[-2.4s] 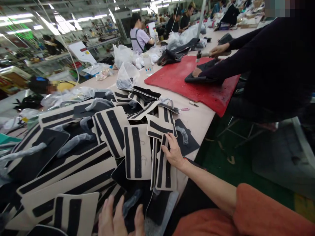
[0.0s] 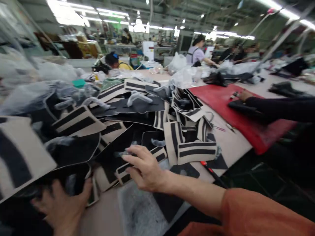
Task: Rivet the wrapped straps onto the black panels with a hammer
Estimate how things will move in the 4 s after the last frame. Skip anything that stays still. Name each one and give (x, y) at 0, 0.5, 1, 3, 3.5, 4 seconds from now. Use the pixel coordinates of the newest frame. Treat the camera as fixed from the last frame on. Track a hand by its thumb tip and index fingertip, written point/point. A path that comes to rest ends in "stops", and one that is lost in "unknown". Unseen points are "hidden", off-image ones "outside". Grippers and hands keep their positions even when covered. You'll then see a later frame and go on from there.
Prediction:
black panel with wrapped strap and striped back: (173, 195) (173, 195) (180, 186) hidden hidden (141, 194)
beige panel with black stripes: (197, 152) (196, 152) (197, 147) (180, 148) (182, 148) (183, 148)
heap of black and striped panels: (92, 139) (132, 128) stops
right hand: (129, 168)/(122, 158) (214, 154)/(224, 147) (212, 146)/(214, 142) (184, 153)/(184, 148) unknown

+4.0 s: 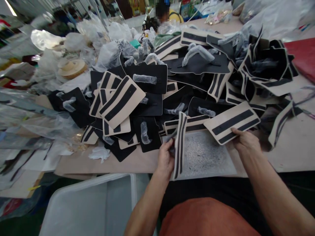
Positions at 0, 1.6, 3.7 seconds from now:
black panel with wrapped strap and striped back: (179, 144) (197, 158) (215, 149)
beige panel with black stripes: (232, 123) (243, 128) (277, 102)
left hand: (173, 140)/(173, 143) (205, 162)/(204, 166) unknown
right hand: (230, 127)/(239, 127) (248, 137)/(252, 131) (270, 144)/(265, 136)

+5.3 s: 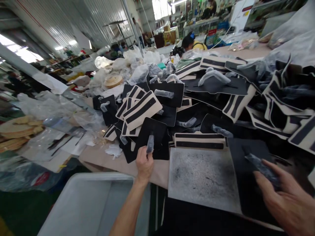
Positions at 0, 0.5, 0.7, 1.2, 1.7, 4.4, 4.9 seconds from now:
black panel with wrapped strap and striped back: (257, 176) (260, 167) (261, 164) (264, 157) stops
black panel with wrapped strap: (152, 140) (157, 136) (158, 133) (135, 88) (130, 93) hidden hidden
long beige panel with black stripes: (200, 140) (200, 140) (200, 140) (200, 140) (194, 121) hidden hidden
heap of black and striped panels: (202, 105) (202, 105) (202, 105) (202, 105) (196, 102) (199, 90) (203, 86)
left hand: (149, 150)/(150, 148) (152, 147)/(154, 147) (147, 149)/(150, 149) (149, 101)/(138, 87) (184, 127)/(188, 112) unknown

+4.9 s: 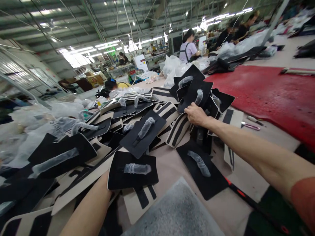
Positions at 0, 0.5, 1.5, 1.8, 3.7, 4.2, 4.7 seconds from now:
black panel with wrapped strap: hidden (134, 170) (147, 203) stops
heap of black and striped panels: (130, 128) (133, 129) (145, 125) (151, 124) (108, 174) (77, 203) (67, 210)
right hand: (189, 114)/(188, 115) (202, 119)/(200, 115) (198, 126)/(198, 128) (205, 130)/(200, 121) unknown

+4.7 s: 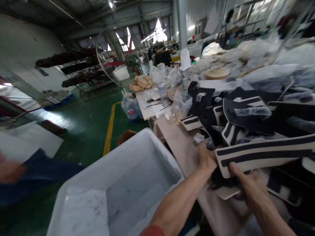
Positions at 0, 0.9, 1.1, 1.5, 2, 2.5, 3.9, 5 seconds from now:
small white glue bottle: hidden hidden hidden hidden (219, 175) outside outside (262, 217)
heap of black and striped panels: (261, 138) (304, 137) (307, 140) (312, 147) outside stops
left hand: (226, 144)/(220, 143) (225, 79)/(221, 87) (205, 96)/(206, 101) (208, 154)/(205, 155) (224, 188)/(216, 189) outside outside (278, 224)/(255, 207)
right hand: (229, 161)/(237, 160) (252, 102)/(261, 100) unknown

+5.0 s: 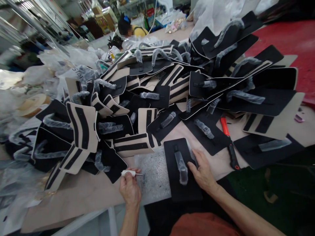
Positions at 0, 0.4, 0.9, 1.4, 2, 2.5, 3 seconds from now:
small white glue bottle: (129, 173) (158, 147) (167, 141) (167, 142) (173, 146) (174, 146) (174, 143)
left hand: (129, 170)/(130, 170) (162, 147)/(158, 142) (170, 141)/(169, 140) (169, 142)/(169, 140) (177, 148)/(176, 145) (178, 147)/(178, 145) (176, 146)/(176, 143)
right hand: (190, 161)/(191, 149) (176, 176)/(176, 160) (179, 170)/(180, 166) (178, 170)/(179, 166) (195, 164)/(192, 158) (220, 135)/(226, 134) unknown

